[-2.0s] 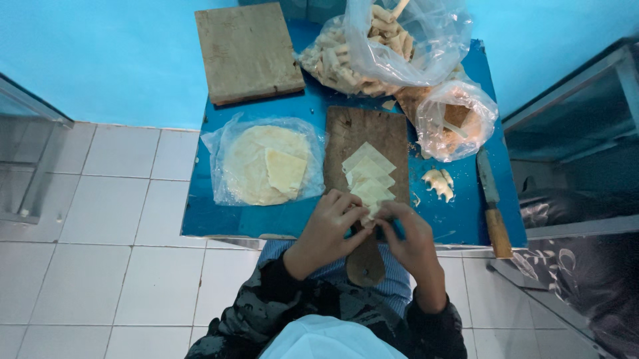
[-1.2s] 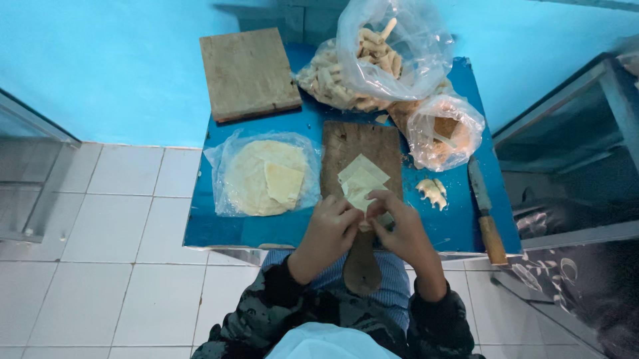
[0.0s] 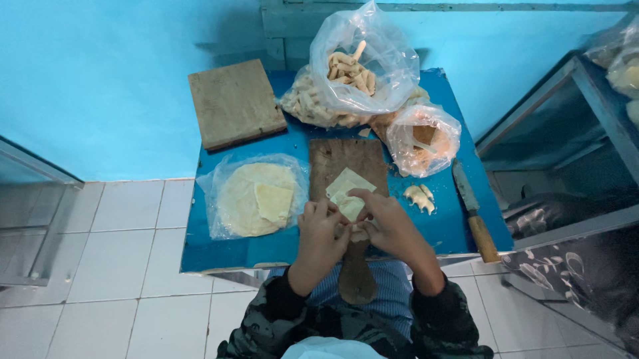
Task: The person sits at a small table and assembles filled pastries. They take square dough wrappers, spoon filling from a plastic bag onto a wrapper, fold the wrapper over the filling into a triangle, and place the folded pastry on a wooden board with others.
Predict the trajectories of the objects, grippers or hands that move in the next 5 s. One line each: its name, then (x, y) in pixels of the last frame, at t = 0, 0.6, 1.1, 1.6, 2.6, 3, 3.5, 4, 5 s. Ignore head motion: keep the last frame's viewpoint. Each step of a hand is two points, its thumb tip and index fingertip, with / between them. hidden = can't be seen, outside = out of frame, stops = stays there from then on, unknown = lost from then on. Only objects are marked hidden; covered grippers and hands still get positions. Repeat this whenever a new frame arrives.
white plastic spoon: (421, 146) (421, 146) (421, 146) (421, 146) (421, 146) (421, 146) (421, 146) (430, 150) (435, 136)
square dough wrapper: (354, 222) (354, 221) (351, 215) (350, 211) (357, 220) (360, 222) (448, 114) hidden hidden
left hand: (348, 229)/(345, 225) (348, 227)/(343, 223) (344, 228)/(343, 222) (342, 218)/(342, 210) (358, 230)/(344, 198) (359, 231)/(343, 197) (348, 219)/(330, 194) (349, 221)/(333, 196) (344, 227)/(328, 216)
right hand: (362, 225)/(349, 193) (360, 227)/(354, 209) (357, 226)/(353, 202) (357, 225)/(354, 206) (365, 226)/(382, 188) (368, 226)/(379, 190) (431, 126)/(479, 113) (426, 156)/(438, 141) (463, 133)/(482, 122)

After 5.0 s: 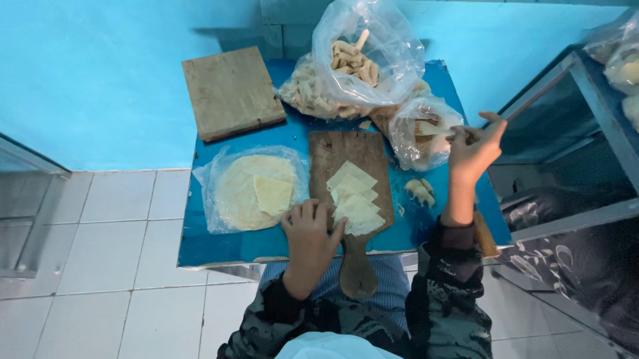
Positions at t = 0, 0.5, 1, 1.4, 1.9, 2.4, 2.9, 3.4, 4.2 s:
white plastic spoon: (433, 130) (443, 156) (367, 214) (399, 192) hidden hidden hidden hidden hidden
square dough wrapper: (361, 218) (361, 218) (361, 218) (362, 213) (362, 210) (358, 211) (354, 212) (346, 210) (352, 215)
left hand: (343, 220)/(326, 209) (347, 222)/(338, 218) (347, 217)/(340, 218) (350, 218)/(346, 216) (353, 223)/(349, 213) (353, 224)/(351, 213) (355, 226)/(355, 217) (356, 225)/(362, 209) (356, 234)/(355, 222)
right hand: (462, 127)/(482, 116) (479, 155)/(502, 150) (399, 226)/(405, 227) (434, 213)/(444, 219) (393, 211)/(410, 190) (383, 223)/(390, 197) (380, 220)/(390, 193) (368, 227)/(383, 199) (372, 231)/(375, 206)

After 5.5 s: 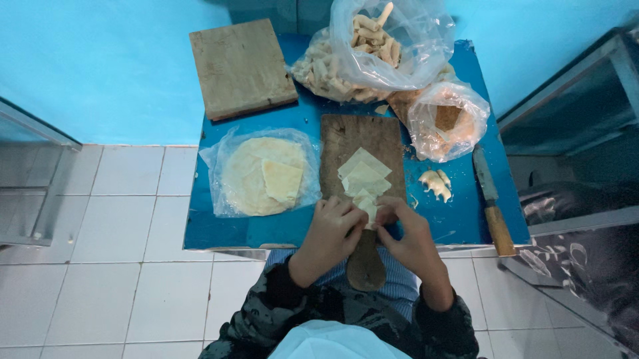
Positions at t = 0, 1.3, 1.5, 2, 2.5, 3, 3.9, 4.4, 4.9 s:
square dough wrapper: (367, 212) (368, 211) (367, 210) (368, 204) (365, 200) (367, 189) (493, 126) hidden hidden
left hand: (361, 225)/(362, 222) (361, 219)/(360, 212) (361, 220)/(361, 214) (362, 215)/(362, 209) (361, 210)/(360, 206) (357, 204)/(355, 182) (361, 198)/(351, 172) (359, 199)/(349, 175) (358, 199)/(348, 180)
right hand: (376, 227)/(379, 202) (373, 223)/(373, 202) (375, 221)/(372, 199) (377, 215)/(373, 197) (378, 224)/(376, 205) (378, 195)/(384, 176) (479, 128)/(534, 120) (440, 132)/(454, 115) (457, 117)/(477, 103)

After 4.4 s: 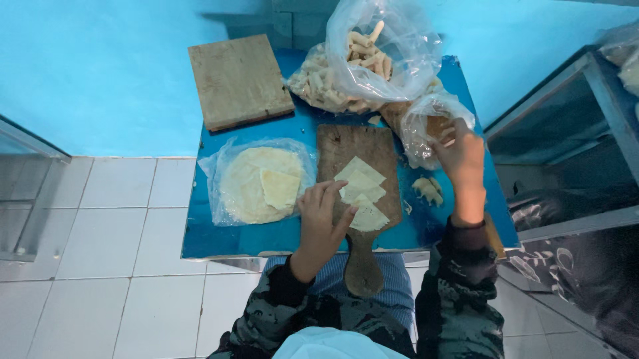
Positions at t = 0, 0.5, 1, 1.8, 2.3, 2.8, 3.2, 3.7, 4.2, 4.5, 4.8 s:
white plastic spoon: (439, 142) (440, 130) (459, 136) (374, 215) (443, 126) (455, 136) (416, 190) (378, 211) (379, 212) (381, 213) (419, 190)
left hand: (355, 207)/(344, 183) (353, 207)/(344, 188) (348, 223)/(337, 209) (353, 217)/(343, 207) (351, 220)/(345, 207) (352, 221)/(345, 203) (351, 219)/(345, 205) (349, 219)/(342, 205) (350, 220)/(345, 204) (351, 221)/(345, 206) (356, 221)/(351, 207)
right hand: (430, 142)/(443, 125) (446, 127)/(464, 114) (495, 140)/(520, 131) (406, 227)/(409, 229) (445, 129)/(455, 115) (486, 139)/(508, 132) (453, 195)/(474, 185) (414, 221)/(433, 213) (417, 223)/(433, 218) (419, 222)/(435, 218) (454, 202)/(473, 200)

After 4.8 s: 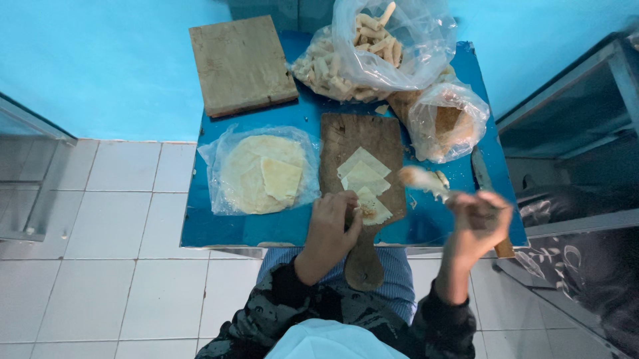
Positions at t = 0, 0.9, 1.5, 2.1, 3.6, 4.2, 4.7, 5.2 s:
square dough wrapper: (371, 208) (372, 208) (367, 205) (367, 203) (364, 202) (362, 200) (359, 195) (354, 187)
left hand: (359, 213)/(354, 199) (367, 219)/(367, 212) (364, 217)/(364, 209) (361, 218)/(363, 209) (354, 210)/(353, 207) (355, 209)/(354, 203) (354, 202)/(355, 196) (346, 194)/(346, 178)
right hand: (461, 196)/(481, 195) (386, 216)/(399, 192) (372, 223)/(384, 201) (373, 218)/(380, 202) (369, 209)/(363, 182) (369, 213)/(365, 190) (366, 215)/(366, 197) (367, 191)/(366, 170)

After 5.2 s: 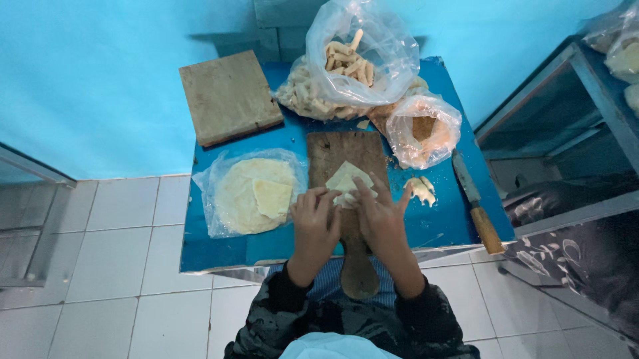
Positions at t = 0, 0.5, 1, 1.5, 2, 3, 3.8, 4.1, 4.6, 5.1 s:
white plastic spoon: hidden hidden hidden hidden hidden (441, 138) (428, 121) (427, 131) (447, 132) (370, 190)
square dough wrapper: (346, 200) (361, 217) (364, 228) (366, 235) (367, 237) hidden hidden hidden hidden hidden
left hand: (339, 208)/(337, 193) (359, 226)/(360, 212) (359, 232)/(358, 224) (365, 242)/(360, 228) (367, 246)/(361, 223) (364, 233)/(354, 208) (342, 208)/(331, 192) (343, 203)/(329, 187) (333, 194)/(333, 185) (336, 191)/(331, 174)
right hand: (360, 204)/(356, 184) (366, 220)/(375, 184) (370, 233)/(390, 209) (373, 239)/(402, 216) (375, 238)/(404, 216) (432, 139)/(443, 121) (423, 133)/(431, 113) (438, 129)/(455, 114) (481, 137)/(505, 127) (398, 191)/(411, 180)

